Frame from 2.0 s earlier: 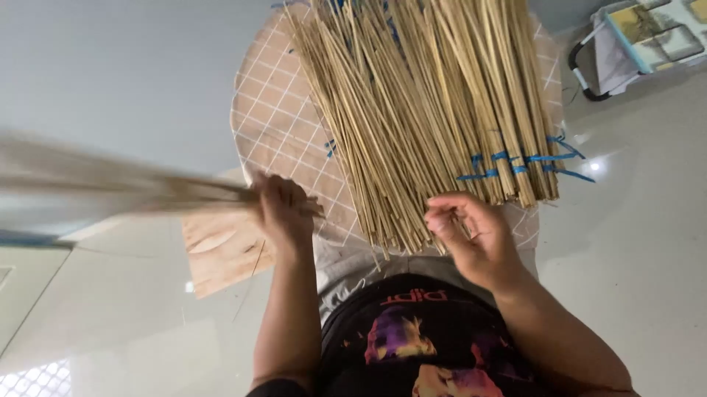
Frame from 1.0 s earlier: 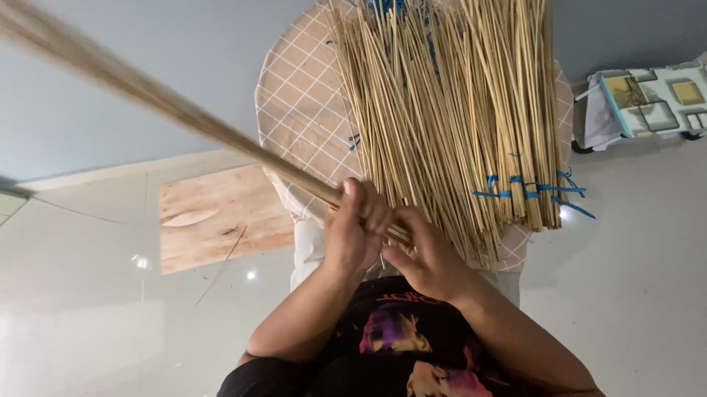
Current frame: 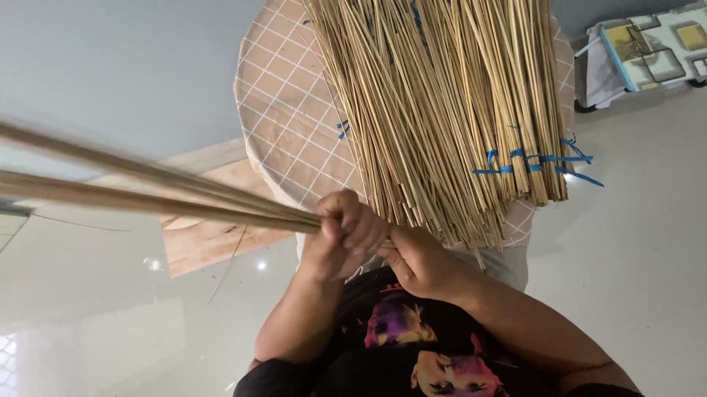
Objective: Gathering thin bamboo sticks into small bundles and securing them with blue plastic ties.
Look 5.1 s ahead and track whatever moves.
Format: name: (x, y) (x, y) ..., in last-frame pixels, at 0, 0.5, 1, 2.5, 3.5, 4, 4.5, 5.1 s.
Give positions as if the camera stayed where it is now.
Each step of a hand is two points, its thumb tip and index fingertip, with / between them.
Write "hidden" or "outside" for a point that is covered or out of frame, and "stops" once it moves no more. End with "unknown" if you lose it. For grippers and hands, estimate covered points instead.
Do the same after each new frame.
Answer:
bundle of thin bamboo sticks: (177, 196) (191, 116) (186, 176) (168, 123) (261, 20) (153, 210) (227, 121) (260, 199)
left hand: (324, 223)/(342, 232) (343, 211)/(354, 222) (334, 199)/(331, 217) (351, 212)/(351, 220) (332, 136)/(330, 170) (332, 209)/(347, 243) (370, 232)/(375, 259) (377, 165)/(362, 168)
right hand: (381, 247)/(372, 251) (392, 234)/(386, 262) (378, 243)/(377, 247) (386, 253)/(380, 247) (398, 242)/(400, 192) (381, 247)/(384, 236) (384, 264)/(390, 276) (410, 143)/(413, 145)

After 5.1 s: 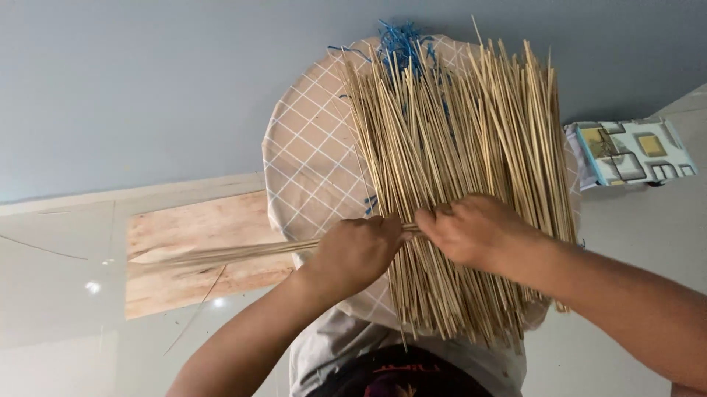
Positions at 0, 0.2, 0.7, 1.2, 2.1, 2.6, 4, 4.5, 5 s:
bundle of thin bamboo sticks: (276, 248) (266, 237) (258, 239) (253, 245) (369, 285) (356, 269) (305, 283) (410, 163) (462, 173)
blue plastic tie: hidden hidden (411, 50) (422, 101) (464, 291) (476, 278) (464, 286) (498, 301) (501, 271)
left hand: (406, 236)/(387, 234) (363, 200)/(349, 204) (359, 193)/(339, 203) (364, 196)/(344, 200) (484, 290)/(516, 238) (462, 246)/(477, 214) (438, 280)/(435, 282) (518, 290)/(518, 290) (488, 290)/(504, 268)
right hand: (435, 218)/(435, 219) (421, 129)/(420, 133) (416, 50)/(419, 52) unknown

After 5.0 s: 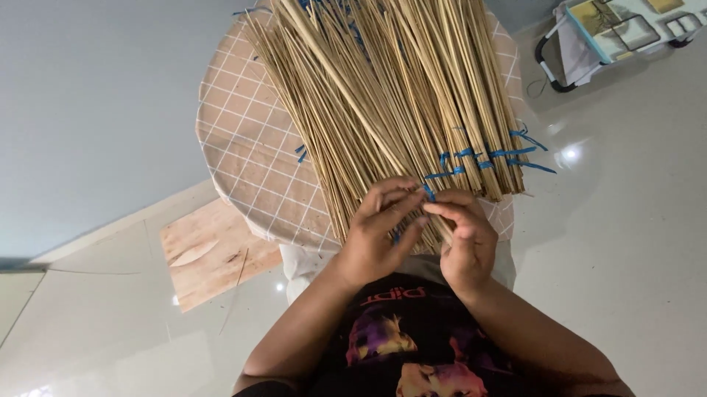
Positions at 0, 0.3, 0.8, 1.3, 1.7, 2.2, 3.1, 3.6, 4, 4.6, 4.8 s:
bundle of thin bamboo sticks: (359, 110) (345, 123) (360, 137) (387, 136) (394, 143) (399, 149) (407, 175) stops
blue plastic tie: (429, 194) (415, 186) (413, 196) (410, 206) (408, 209) (415, 223) (419, 250) (422, 247) (428, 257) (415, 239) (419, 239)
left hand: (420, 216)/(424, 190) (398, 201)/(400, 183) (433, 185)/(437, 140) (413, 229)/(406, 197) (403, 228)/(407, 217) (405, 225)/(404, 218) (408, 243)/(397, 219) (411, 250)/(417, 241) (416, 248)/(425, 235) (382, 233)/(391, 229) (370, 230)/(387, 225)
right hand: (461, 223)/(426, 208) (429, 216)/(412, 199) (397, 227)/(393, 239) (409, 210)/(405, 223) (411, 228)/(405, 219) (422, 226)/(423, 211) (422, 247)/(422, 244) (436, 235)/(426, 237) (431, 240)/(422, 237) (444, 250)/(431, 239) (449, 241)/(441, 238)

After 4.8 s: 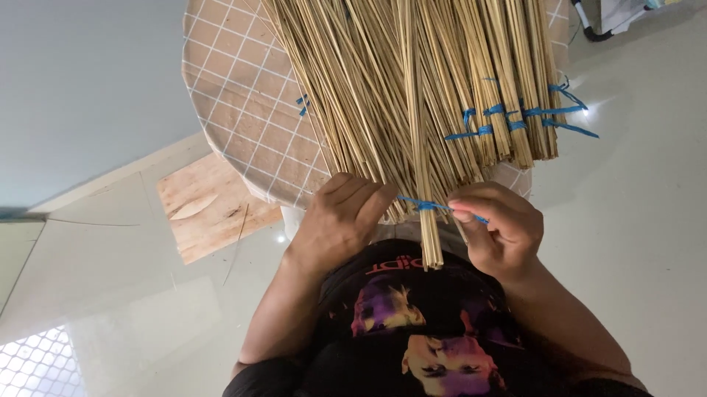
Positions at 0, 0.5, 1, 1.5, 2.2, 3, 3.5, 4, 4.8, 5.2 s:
bundle of thin bamboo sticks: (419, 132) (406, 132) (215, 73) (136, 42) (376, 18) (486, 30) (492, 36) hidden hidden hidden
blue plastic tie: (426, 205) (429, 218) (313, 197) (277, 132) (498, 183) (526, 129) (520, 134) hidden hidden hidden
bunch of loose bamboo sticks: hidden hidden hidden hidden hidden (309, 100) (277, 111) (539, 45) outside (422, 10)
left hand: (374, 195)/(392, 190) (405, 188)/(424, 197) (297, 181)/(300, 181) (268, 131)/(259, 130) (373, 190)/(370, 151) (333, 148)/(322, 124) (285, 140)/(302, 132) (407, 220)/(424, 220) (406, 205)/(422, 208) (392, 186)/(409, 194)
right hand: (459, 209)/(451, 204) (455, 218)/(444, 216) (479, 224)/(484, 186) (484, 225)/(492, 189) (499, 206)/(509, 160) (517, 161)/(547, 113) (545, 180)/(564, 149) (435, 188)/(409, 166) (447, 178)/(433, 159) (459, 165)/(448, 160)

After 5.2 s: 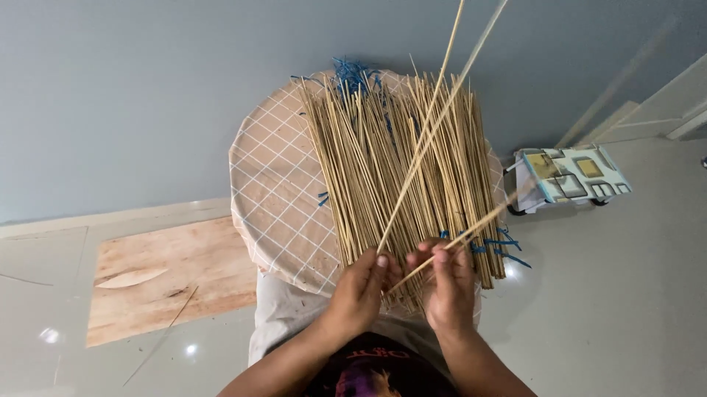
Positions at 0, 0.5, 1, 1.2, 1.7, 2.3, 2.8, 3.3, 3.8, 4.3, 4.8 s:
bunch of loose bamboo sticks: (431, 154) (528, 185) (532, 198) (534, 234) (524, 191) (546, 244) (550, 208) (544, 186) (528, 201) (522, 215) (517, 172)
left hand: (385, 263)/(396, 272) (402, 277)/(406, 285) (400, 276)/(407, 275) (409, 281)/(413, 257) (349, 211)/(328, 218) (301, 195)/(314, 196) (395, 248)/(402, 263) (406, 261)/(416, 257) (417, 271)/(411, 230) (351, 215)/(326, 215) (323, 207)/(325, 212)
right hand: (437, 257)/(429, 252) (429, 257)/(422, 253) (447, 261)/(441, 244) (461, 254)/(443, 261) (436, 207)/(430, 226) (464, 225)/(453, 242) (414, 237)/(397, 230) (435, 235)/(415, 232) (457, 230)/(436, 249) (468, 206)/(469, 215) (446, 197)/(439, 208)

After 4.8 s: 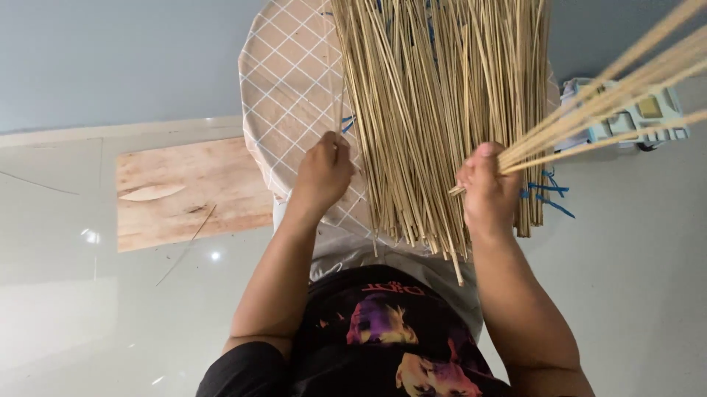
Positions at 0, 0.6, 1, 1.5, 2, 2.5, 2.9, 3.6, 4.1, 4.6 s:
bunch of loose bamboo sticks: (585, 116) (615, 142) (623, 152) (608, 177) (546, 73) (616, 128) (615, 104) (612, 110) (491, 92) (195, 49)
left hand: (345, 149)/(346, 154) (418, 205)/(425, 213) (399, 183)/(419, 183) (420, 182)/(412, 163) (361, 159)/(353, 164) (326, 145)/(321, 137) (412, 187)/(419, 192) (416, 192)/(424, 188) (433, 193)/(418, 110) (266, 56)/(279, 103)
right hand: (489, 143)/(477, 155) (467, 184)/(446, 187) (489, 172)/(477, 175) (542, 160)/(512, 163) (469, 139)/(455, 172) (496, 153)/(480, 160) (456, 167)/(442, 184) (476, 170)/(461, 157) (393, 195)/(394, 179) (443, 180)/(474, 132)

